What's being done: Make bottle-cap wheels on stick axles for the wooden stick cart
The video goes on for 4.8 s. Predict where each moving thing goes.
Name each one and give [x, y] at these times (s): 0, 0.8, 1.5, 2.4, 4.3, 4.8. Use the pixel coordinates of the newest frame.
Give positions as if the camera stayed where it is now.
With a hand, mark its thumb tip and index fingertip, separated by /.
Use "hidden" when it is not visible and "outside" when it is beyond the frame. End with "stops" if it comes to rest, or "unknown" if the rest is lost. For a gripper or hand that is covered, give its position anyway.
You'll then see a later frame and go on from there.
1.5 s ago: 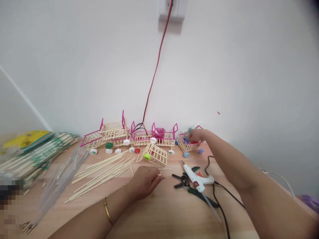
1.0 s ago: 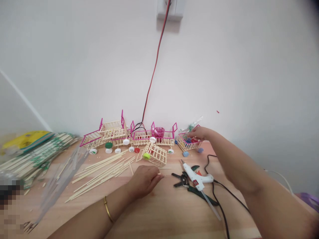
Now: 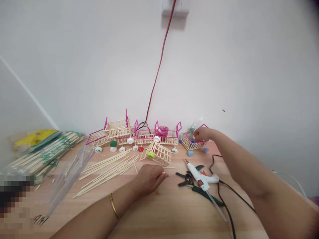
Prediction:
white hot glue gun: [200, 178] [200, 178] [200, 178] [200, 178] [202, 172] [193, 165]
short wooden stick: [163, 173] [155, 163] [158, 167] [160, 161] [162, 166] [158, 165]
translucent white bottle cap: hidden hidden [165, 173] [168, 175] [161, 179] [161, 179]
orange bottle cap: [196, 133] [166, 166] [168, 180] [167, 186] [172, 180] [172, 180]
left hand: [167, 175]/[160, 179] [163, 163]/[163, 174] [167, 170]/[164, 170] [163, 163]/[167, 166] [164, 169]/[166, 165] [162, 168]/[162, 173]
right hand: [193, 138]/[194, 137] [164, 171]/[159, 161] [170, 185]/[167, 179] [169, 181]/[165, 173] [206, 176]/[200, 169] [185, 169]/[185, 168]

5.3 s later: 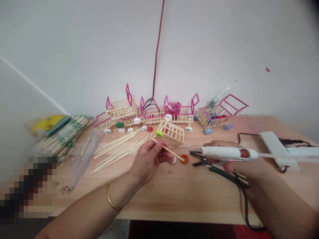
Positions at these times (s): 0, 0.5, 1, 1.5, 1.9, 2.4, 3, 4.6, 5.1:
white hot glue gun: [227, 153] [222, 158] [219, 157] [217, 157] [213, 159] [211, 156] [203, 158] stops
left hand: [163, 143]/[165, 146] [162, 141]/[164, 144] [163, 142]/[164, 144] [163, 141]/[165, 144] [161, 141]/[164, 145] [167, 149]/[170, 150] [171, 154]/[176, 155] [175, 154]/[180, 155] [176, 154]/[178, 156]
right hand: [225, 168]/[215, 161] [216, 175]/[214, 164] [210, 174]/[209, 164] [208, 173]/[210, 164] [203, 172]/[206, 165] [202, 168]/[207, 162] [199, 169]/[200, 164] [200, 169]/[201, 164] unknown

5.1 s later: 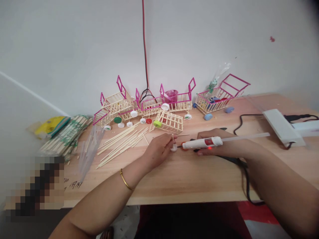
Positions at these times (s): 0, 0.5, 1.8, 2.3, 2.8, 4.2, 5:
white hot glue gun: [202, 143] [202, 143] [204, 141] [205, 141] [205, 143] [188, 138] [183, 141]
short wooden stick: [173, 140] [174, 141] [169, 151] [165, 155] [164, 156] [176, 145] hidden
translucent white bottle cap: [174, 147] [174, 147] [174, 148] [171, 153] [172, 154] [174, 156] [171, 154]
left hand: [174, 142]/[177, 144] [175, 143]/[179, 141] [176, 153]/[178, 136] [175, 157]/[179, 140] [174, 161]/[174, 146] [180, 152]/[174, 155] [172, 159]/[174, 154]

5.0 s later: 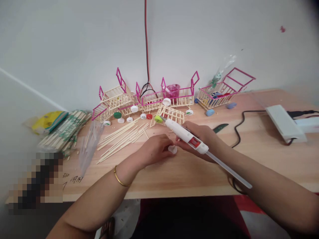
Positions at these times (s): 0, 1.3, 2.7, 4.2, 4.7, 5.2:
white hot glue gun: [186, 136] [183, 136] [193, 126] [203, 126] [203, 128] hidden
left hand: [174, 154]/[175, 150] [175, 154]/[176, 148] [175, 148]/[175, 150] stops
right hand: [177, 143]/[181, 138] [175, 144]/[178, 138] [182, 138]/[189, 135] [195, 137]/[204, 135] [196, 139]/[204, 137] unknown

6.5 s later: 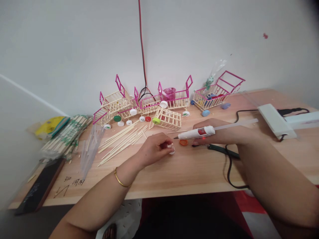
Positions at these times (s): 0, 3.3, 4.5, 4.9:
short wooden stick: [170, 146] [167, 139] [165, 144] [164, 149]
left hand: [174, 150]/[173, 145] [170, 143]/[171, 142] [171, 153]/[172, 137] [169, 151]/[173, 140]

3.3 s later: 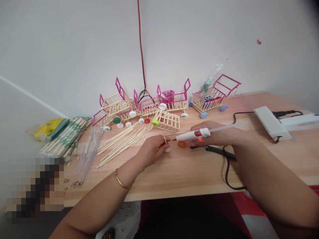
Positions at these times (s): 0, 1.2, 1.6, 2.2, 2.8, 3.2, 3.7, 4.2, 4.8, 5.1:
white hot glue gun: [193, 135] [192, 140] [192, 141] [189, 144] [187, 144] [187, 145] stops
short wooden stick: [165, 141] [164, 146] [163, 150] [162, 149] [169, 148] [169, 150] [167, 147] stops
left hand: [169, 145]/[170, 144] [170, 155]/[170, 139] [167, 153]/[172, 142] [167, 152]/[170, 152] stops
right hand: [191, 146]/[193, 143] [192, 151]/[196, 147] [192, 150]/[193, 147] [190, 154]/[194, 150] [188, 154]/[192, 151] [188, 154]/[188, 151] [188, 155]/[187, 153] stops

